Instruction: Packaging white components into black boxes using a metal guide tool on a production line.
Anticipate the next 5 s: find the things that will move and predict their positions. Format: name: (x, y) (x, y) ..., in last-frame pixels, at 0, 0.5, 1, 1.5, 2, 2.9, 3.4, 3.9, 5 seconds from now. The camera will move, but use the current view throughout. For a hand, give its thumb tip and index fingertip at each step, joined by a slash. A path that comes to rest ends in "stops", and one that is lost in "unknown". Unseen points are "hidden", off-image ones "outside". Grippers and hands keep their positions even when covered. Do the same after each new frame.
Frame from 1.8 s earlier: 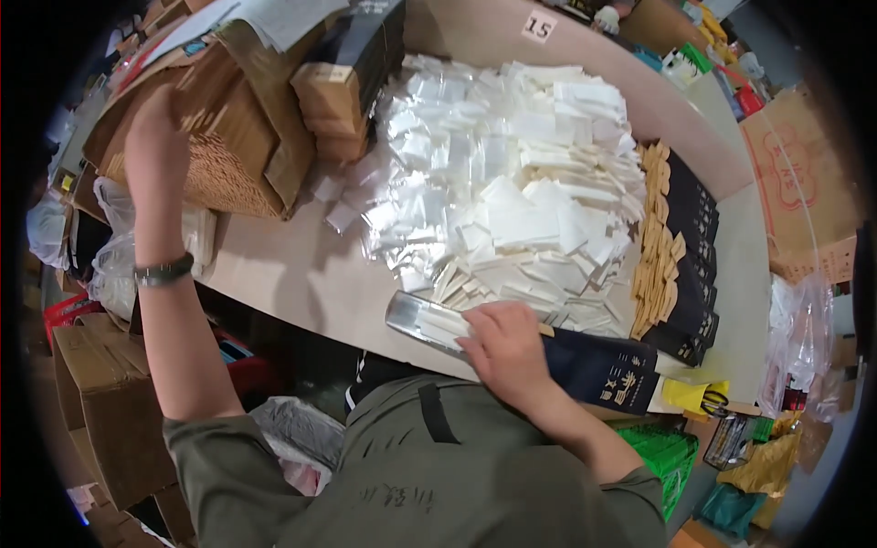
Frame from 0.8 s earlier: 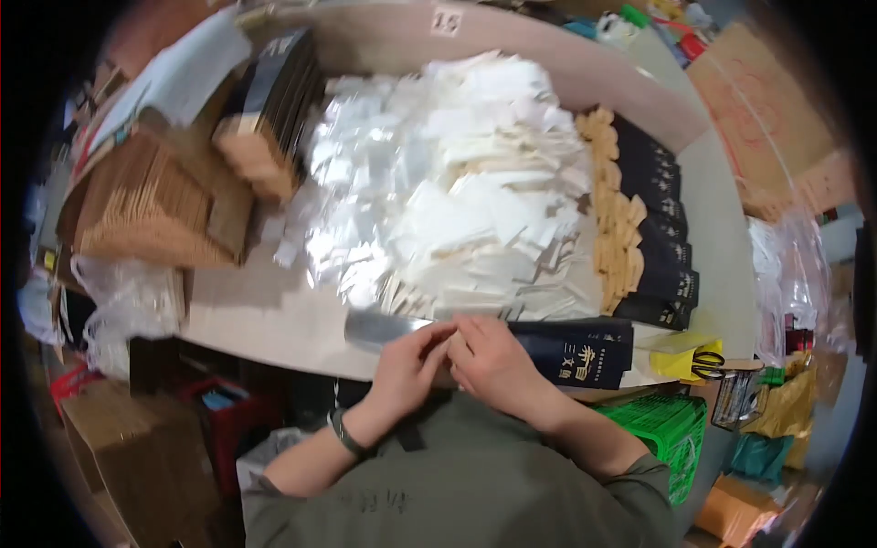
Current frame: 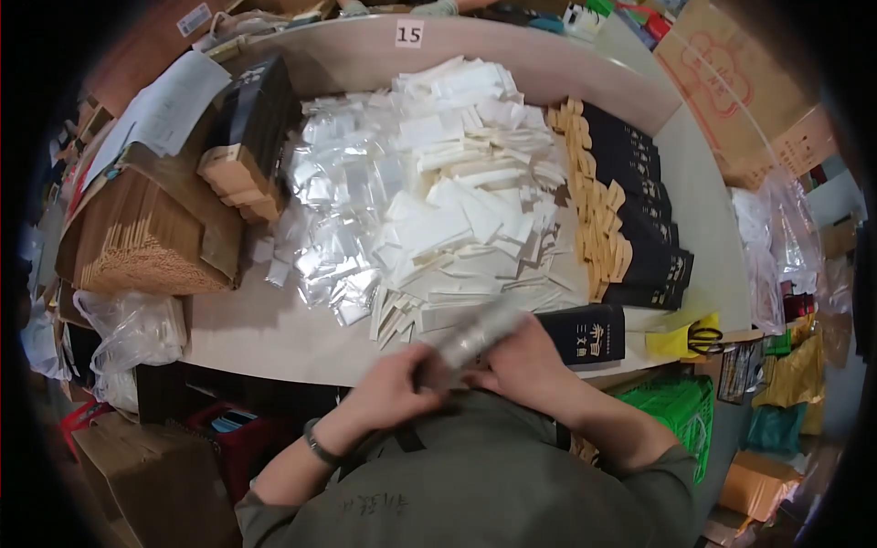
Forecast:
metal guide tool: (470, 344) (400, 368) (366, 367) (366, 367) (366, 367) (366, 367) (366, 367) (366, 367) (420, 343)
black paper sleeve: (569, 336) (539, 336) (486, 358) (486, 358) (486, 358) (486, 358) (523, 341) (523, 349) hidden
pair of wooden chopsticks: hidden hidden hidden hidden hidden hidden (355, 364) (408, 335) hidden
small clear plastic packet: hidden hidden (279, 283) (385, 357) (370, 359) hidden hidden hidden hidden
left hand: (433, 395)/(429, 369) (394, 397)/(391, 348) (283, 289)/(270, 273) (390, 356)/(382, 346) (377, 358)/(351, 346) (143, 205)/(140, 197) (279, 370)/(279, 369) (399, 342)/(393, 328) (393, 381)/(377, 349)
right hand: (472, 357)/(485, 347) (445, 357)/(454, 356) (568, 281)/(571, 278) (462, 234)/(458, 230) (466, 224)/(465, 222) (408, 365)/(410, 348) (466, 382)/(465, 358) (446, 374)/(441, 346) (467, 353)/(483, 353)

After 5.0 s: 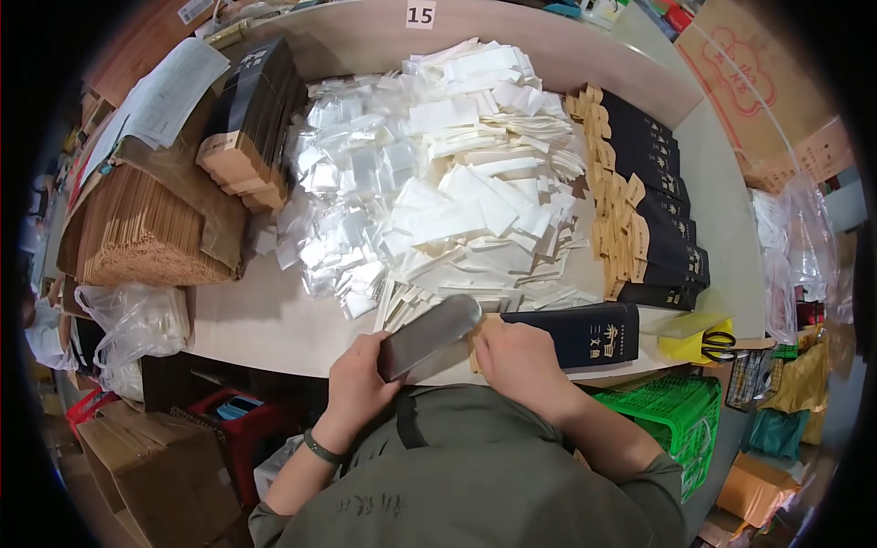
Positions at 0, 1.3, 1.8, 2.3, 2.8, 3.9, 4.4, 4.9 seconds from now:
metal guide tool: (429, 336) (389, 347) (389, 347) (389, 347) (389, 347) (389, 347) (402, 356) (550, 405)
black paper sleeve: (569, 337) (533, 340) (533, 340) (533, 340) (533, 340) (548, 342) (554, 340) hidden
left hand: (401, 371)/(385, 338) (310, 282)/(288, 256) (277, 263)/(275, 245) (390, 348)/(388, 324) (141, 202)/(136, 200) (391, 336)/(393, 325) (397, 365)/(394, 322) (480, 427)/(495, 391)
right hand: (478, 345)/(494, 345) (777, 459)/(796, 482) (551, 287)/(561, 282) (466, 271)/(460, 263) (443, 284)/(449, 280) (458, 372)/(455, 348) (455, 369)/(437, 359) (495, 374)/(494, 340)

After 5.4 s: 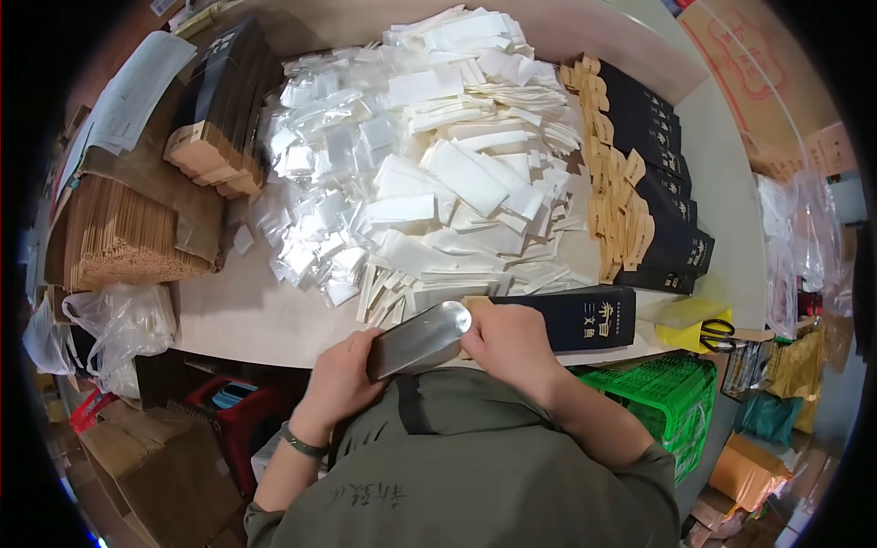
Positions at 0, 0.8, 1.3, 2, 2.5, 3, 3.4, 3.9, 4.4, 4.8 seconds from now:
metal guide tool: (419, 341) (359, 333) (359, 333) (359, 333) (359, 333) (359, 333) (359, 333) (359, 333) (402, 289) (443, 301)
black paper sleeve: (562, 321) (521, 346) (521, 346) (521, 346) (521, 346) (521, 346) (530, 343) (535, 340) hidden hidden
black paper sleeve: hidden hidden hidden hidden hidden hidden hidden hidden (543, 322) (587, 331)
pair of wooden chopsticks: hidden hidden hidden hidden hidden (266, 342) (360, 330) hidden hidden hidden
white folded napkin: hidden hidden hidden (356, 325) (383, 340) (387, 327) (390, 334) hidden hidden hidden
left hand: (382, 371)/(378, 331) (309, 267)/(299, 247) (387, 339)/(367, 313) (374, 329)/(358, 303) (125, 218)/(120, 216) (199, 332)/(206, 328) (298, 332)/(299, 329) (427, 333)/(424, 305) (395, 362)/(378, 339) (397, 371)/(386, 345)
right hand: (465, 328)/(479, 332) (549, 264)/(552, 258) (426, 225)/(420, 217) (390, 330)/(394, 326) (398, 348)/(399, 338) (424, 345)/(403, 312) (458, 367)/(454, 339) (449, 354)/(442, 330) (559, 288)/(575, 270) (461, 352)/(484, 330)

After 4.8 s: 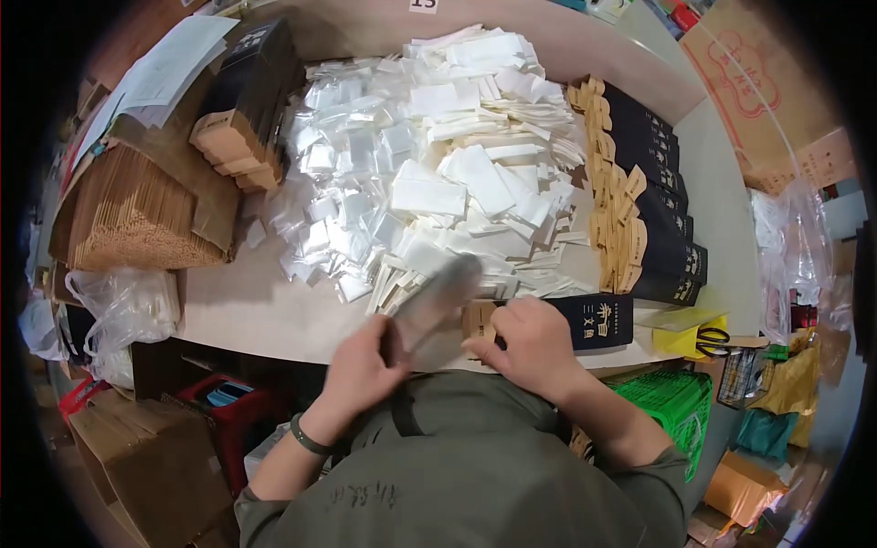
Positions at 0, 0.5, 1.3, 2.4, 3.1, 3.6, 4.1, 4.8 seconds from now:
metal guide tool: (433, 304) (390, 354) (370, 352) (370, 352) (370, 352) (370, 352) (377, 329) (347, 300)
black paper sleeve: (573, 321) (524, 320) (472, 341) (472, 341) (495, 328) (507, 338) (526, 327) (421, 386)
white folded napkin: hidden hidden hidden (352, 355) (372, 350) hidden hidden hidden
left hand: (392, 374)/(380, 350) (383, 376)/(386, 330) (293, 261)/(282, 251) (98, 204)/(93, 195) (302, 361)/(302, 356) (419, 358)/(407, 321) (393, 367)/(370, 302) (488, 385)/(467, 260)
right hand: (453, 351)/(474, 328) (419, 343)/(430, 341) (516, 249)/(522, 245) (374, 352)/(369, 337) (440, 371)/(439, 347) (430, 360)/(420, 334) (428, 352)/(408, 334) (460, 234)/(470, 272)

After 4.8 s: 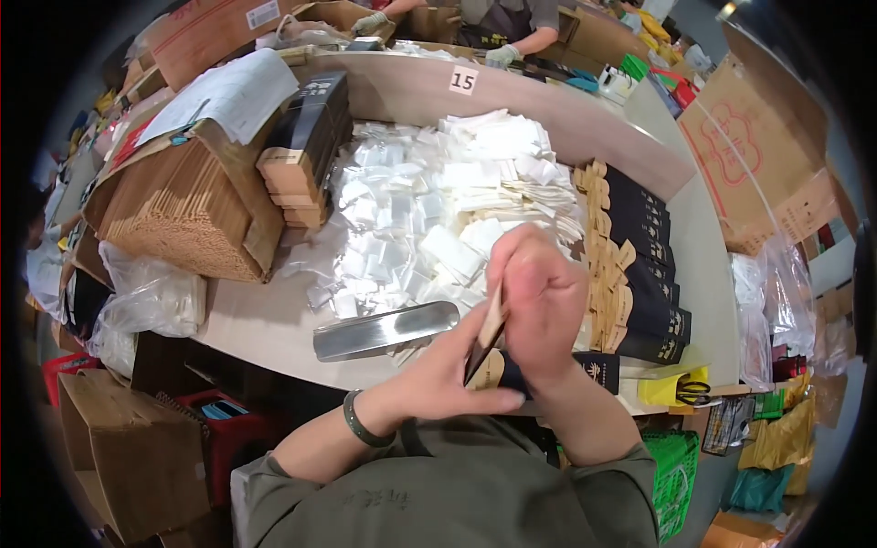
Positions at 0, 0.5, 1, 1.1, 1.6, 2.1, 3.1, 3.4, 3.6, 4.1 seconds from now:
metal guide tool: (386, 332) (386, 332) (386, 332) (386, 332) (386, 332) (386, 332) (396, 311) (472, 375) (432, 361) (403, 373)
black paper sleeve: (484, 340) (368, 391) (356, 405) (354, 403) (347, 395) (341, 396) hidden hidden hidden hidden
black paper sleeve: hidden hidden hidden hidden hidden hidden (533, 371) (565, 364) (554, 363) (522, 362)
pair of wooden chopsticks: hidden hidden (411, 402) (411, 392) (420, 370) (418, 368) hidden hidden hidden hidden
left hand: (503, 404)/(501, 303) (389, 429)/(397, 399) (373, 435)/(370, 406) (375, 436)/(369, 410) (371, 427)/(361, 404) (368, 425)/(361, 401) (391, 378)/(390, 350) (431, 411)/(436, 383) (396, 388)/(396, 352) (460, 347)/(476, 302)
right hand: (515, 262)/(510, 298) (434, 413)/(426, 399) (435, 407)/(435, 398) (446, 380)/(446, 377) (470, 341)/(462, 341) (466, 342)/(460, 342) (530, 394)/(532, 352) (481, 383)/(492, 365) (473, 368)/(484, 372) (542, 319)/(546, 314)

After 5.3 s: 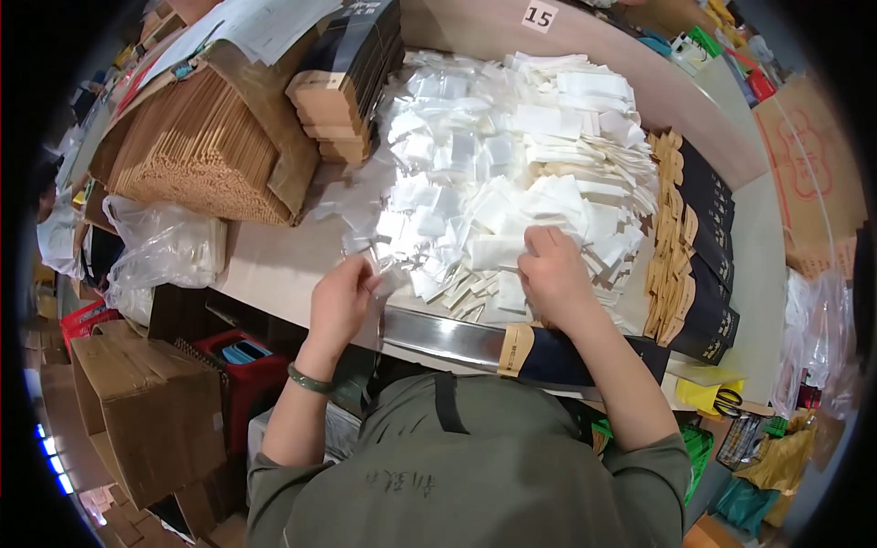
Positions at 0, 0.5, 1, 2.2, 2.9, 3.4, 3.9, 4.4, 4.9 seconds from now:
metal guide tool: (441, 338) (441, 338) (441, 338) (464, 324) (412, 294) (410, 295) (574, 408) (468, 336) (439, 338)
black paper sleeve: (569, 359) (569, 359) (569, 359) (639, 362) hidden hidden hidden hidden hidden
black paper sleeve: hidden hidden hidden hidden (564, 353) (564, 353) (606, 353) (602, 353) (567, 353)
white folded napkin: (499, 252) (452, 324) (447, 320) hidden hidden hidden hidden hidden hidden
pile of filled black sleeves: (692, 244) (692, 244) (692, 244) (692, 244) (684, 229) (689, 194) (704, 219) stops
left hand: (377, 286)/(369, 280) (273, 157)/(263, 136) (197, 109)/(190, 98) (469, 360)/(481, 299) (392, 327)/(374, 296) (392, 328)/(376, 301) (510, 412)/(540, 374) (427, 361)/(433, 320) (355, 227)/(344, 198)
right hand: (526, 269)/(531, 267) (483, 339)/(485, 334) (462, 343)/(466, 312) (503, 357)/(508, 340) (673, 315)/(698, 246) (676, 252)/(702, 200) (545, 375)/(554, 336) (525, 336)/(534, 342) (608, 295)/(612, 292)

